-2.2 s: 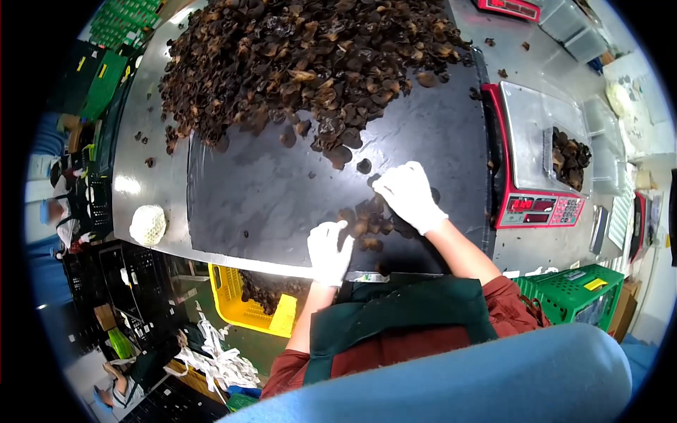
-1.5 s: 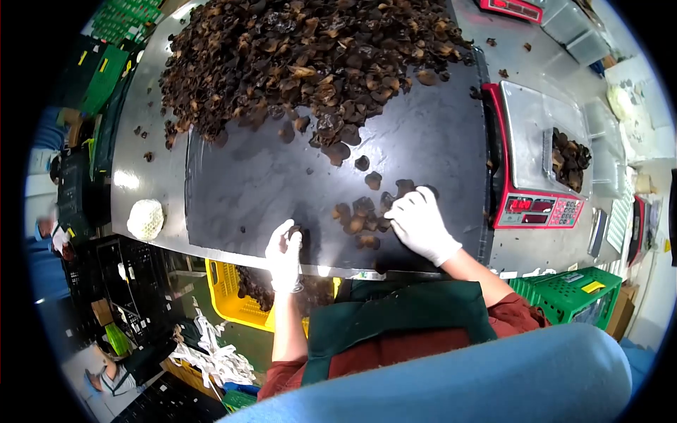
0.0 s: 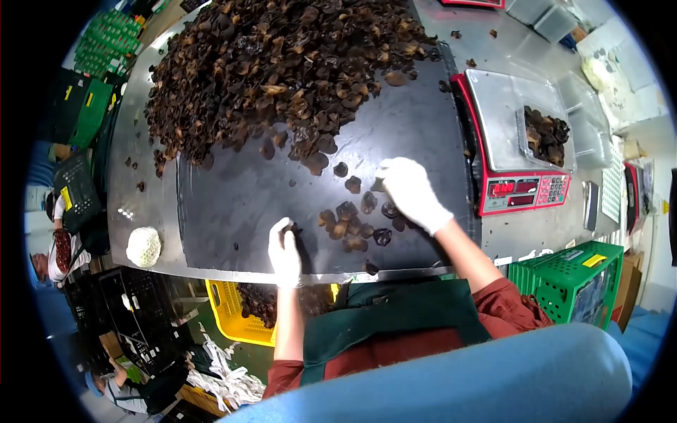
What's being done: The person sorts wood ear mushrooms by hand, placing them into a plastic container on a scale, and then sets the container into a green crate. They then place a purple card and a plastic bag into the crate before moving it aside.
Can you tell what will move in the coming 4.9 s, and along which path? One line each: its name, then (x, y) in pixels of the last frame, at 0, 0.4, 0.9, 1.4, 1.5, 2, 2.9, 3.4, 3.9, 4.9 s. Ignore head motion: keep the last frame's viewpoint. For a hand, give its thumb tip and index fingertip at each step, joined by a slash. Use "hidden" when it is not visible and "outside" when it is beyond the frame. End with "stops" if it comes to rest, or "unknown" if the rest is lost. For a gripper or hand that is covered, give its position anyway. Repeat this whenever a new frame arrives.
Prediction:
clear clamshell container of mushrooms: (543, 135) (543, 135) (543, 135) (543, 135) (543, 135) (543, 135) (543, 135) (543, 135) (543, 135) (530, 142)
handful of wood ear mushrooms: (391, 209) (399, 205) (391, 201) (353, 190) (346, 195) (388, 206) (543, 131) (549, 137) hidden hidden
handful of wood ear mushrooms: (347, 226) (347, 226) (347, 226) (342, 223) (336, 219) (365, 224) (362, 196) hidden hidden (346, 201)
left hand: (288, 233)/(287, 220) (316, 224)/(310, 209) (258, 242)/(230, 226) (372, 250)/(326, 207) (365, 237)/(320, 195) (373, 231)/(366, 211) (370, 208)/(348, 171) (420, 169)/(415, 132) (383, 177)/(370, 148) (500, 164)/(496, 146)
right hand: (387, 185)/(381, 181) (414, 190)/(415, 171) (363, 271)/(349, 237) (355, 206)/(338, 167) (353, 201)/(332, 173) (383, 208)/(380, 201) (552, 155)/(559, 122) (575, 155)/(576, 142) (575, 141)/(575, 132) (557, 108)/(556, 99)

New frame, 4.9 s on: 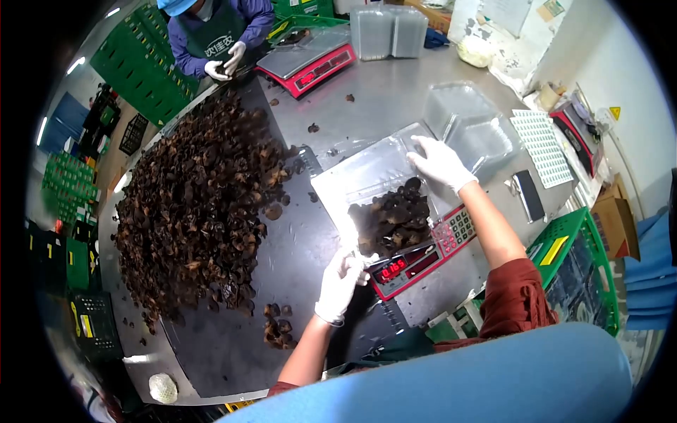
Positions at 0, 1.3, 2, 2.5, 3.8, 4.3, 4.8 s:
left hand: (361, 263)/(357, 244) (360, 238)/(360, 228) (264, 379)/(269, 374) (234, 409)/(238, 400) (347, 297)/(324, 269) (371, 243)/(336, 206) (359, 256)/(357, 246)
right hand: (410, 155)/(410, 143) (451, 237)/(441, 233) (317, 338)/(313, 336) (274, 310)/(269, 309) (432, 179)/(433, 164) (418, 160)/(413, 147) (442, 231)/(441, 225)

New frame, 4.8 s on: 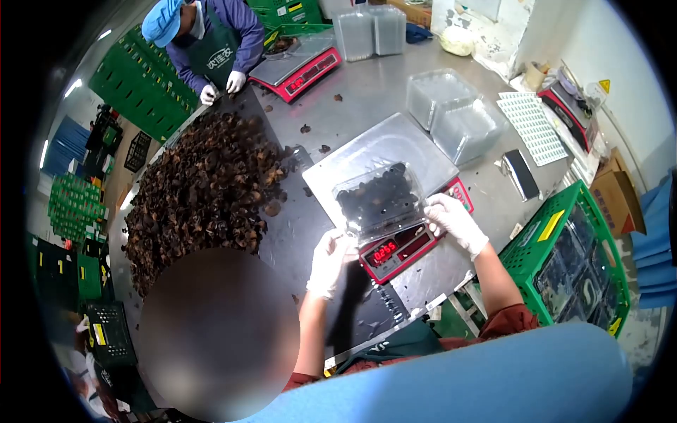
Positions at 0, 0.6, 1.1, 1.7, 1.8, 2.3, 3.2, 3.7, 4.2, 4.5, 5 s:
clear clamshell container of mushrooms: (379, 203) (382, 278) (434, 289) (587, 352) (582, 352) (585, 353) (583, 358) (583, 358) (569, 402) (560, 422) outside
green plastic crate: (569, 262) (569, 262) (569, 262) (569, 262) (569, 262) (569, 262) (569, 262) (588, 312) (603, 345) (609, 361) outside
left hand: (347, 238)/(347, 230) (352, 296)/(345, 268) (407, 329)/(410, 314) (401, 299)/(403, 291) (410, 302)/(412, 294) (400, 330)/(405, 324) (566, 331)/(583, 316) (564, 256)/(569, 239) unknown
right hand: (425, 209)/(425, 204) (427, 264)/(426, 261) (476, 311)/(486, 269) (602, 368)/(602, 370) (597, 362)/(605, 367) (571, 349)/(583, 355) (554, 387)/(572, 373) (596, 380)/(602, 374) unknown

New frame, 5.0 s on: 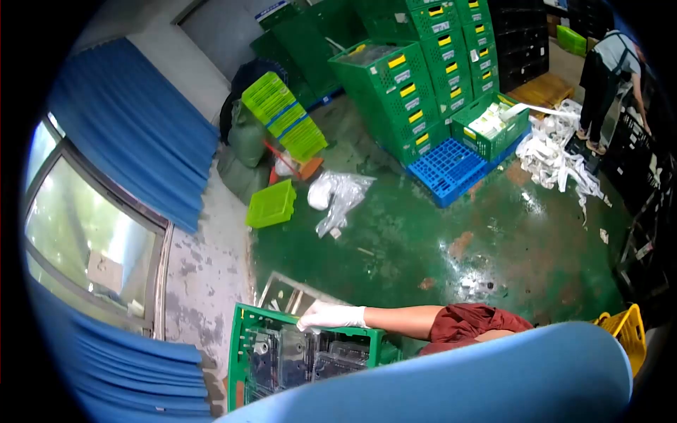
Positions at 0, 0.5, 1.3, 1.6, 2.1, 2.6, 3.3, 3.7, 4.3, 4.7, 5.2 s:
clear clamshell container of mushrooms: (343, 363) (334, 254) (338, 83) (334, 53) (344, 38) (353, 38) (350, 36) (350, 36) hidden hidden hidden
green plastic crate: (301, 354) (302, 246) (320, 74) (323, 49) (350, 33) (363, 39) (369, 41) stops
left hand: (256, 381)/(256, 380) (246, 266)/(247, 267) (251, 116)/(251, 117) (269, 69)/(270, 70) (326, 30)/(326, 32) (338, 27)/(340, 30) (333, 56)/(337, 56) (338, 50)/(341, 51) (352, 101)/(352, 102) (386, 105)/(387, 110) (440, 149)/(437, 151)
right hand: (299, 324)/(304, 334) (315, 190)/(314, 198) (342, 38)/(342, 42) (364, 26)/(363, 27) (359, 26)/(363, 25) (381, 33)/(387, 33) (383, 45)/(390, 47) (378, 55)/(386, 57) (373, 161)/(376, 170) (311, 237)/(308, 240) (308, 286)/(307, 291)

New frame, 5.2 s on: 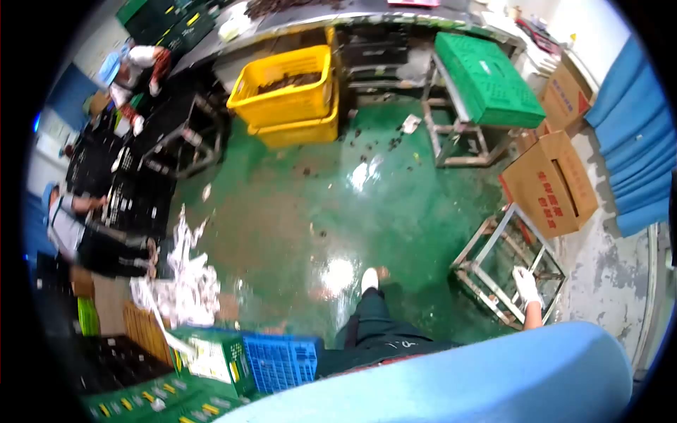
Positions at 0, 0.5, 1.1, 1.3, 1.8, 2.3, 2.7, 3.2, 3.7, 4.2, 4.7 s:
green plastic crate: (487, 80) (487, 80) (487, 80) (487, 80) (489, 76) (496, 66) (488, 74) (506, 79) (499, 55) (500, 46) (503, 43)
crumpled clear plastic bag: hidden hidden hidden hidden hidden (487, 60) (487, 60) (487, 60) (487, 60) (485, 55) (499, 74)
left hand: (275, 371)/(280, 374) (369, 81)/(366, 79) (325, 126)/(316, 130) (362, 55)/(356, 56) (454, 40)/(457, 42) (477, 48)/(485, 51) (464, 38)/(466, 41) (469, 45)/(474, 47) (470, 18)/(475, 18) (464, 18)/(469, 18) (464, 18)/(469, 17)
right hand: (514, 273)/(515, 271) (521, 291)/(518, 298) (509, 92)/(508, 94) (491, 65)/(492, 66) (490, 62)/(497, 68) (526, 43)/(530, 41) (494, 80)/(498, 87) (506, 73)/(508, 78) (500, 62)/(516, 61) (484, 54)/(491, 55) (497, 66)/(509, 72)

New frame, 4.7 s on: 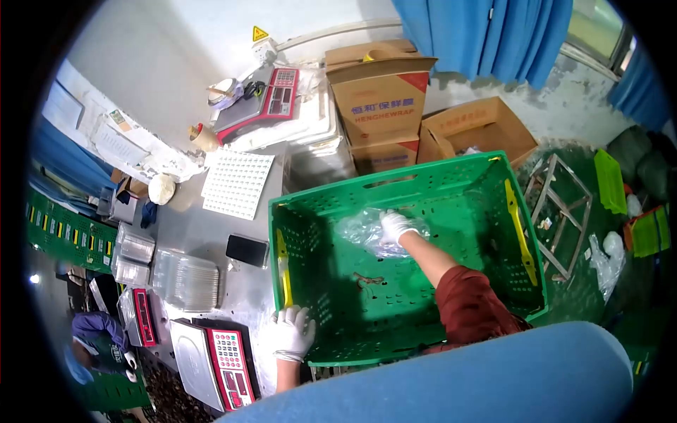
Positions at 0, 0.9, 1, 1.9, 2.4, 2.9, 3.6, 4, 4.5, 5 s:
crumpled clear plastic bag: (379, 233) (467, 134) (460, 149) (460, 149) hidden hidden hidden hidden hidden hidden
purple card: (387, 237) (387, 237) (387, 237) (367, 299) (402, 179) hidden hidden hidden hidden hidden
empty clear clamshell container: hidden hidden hidden hidden hidden hidden (169, 335) (182, 280) (175, 302) (185, 380)
left hand: (310, 322)/(305, 311) (310, 321)/(304, 311) (309, 321)/(303, 311) (305, 320)/(300, 315) (307, 322)/(301, 318) (308, 322)/(302, 320) outside outside outside outside
right hand: (380, 243)/(385, 218) (451, 118)/(461, 94) (409, 176)/(404, 166) (360, 287)/(354, 281) (408, 179)/(407, 170) (388, 77)/(388, 73) (203, 368)/(199, 363) (180, 292)/(182, 279) (157, 302)/(157, 295) (213, 394)/(199, 387)

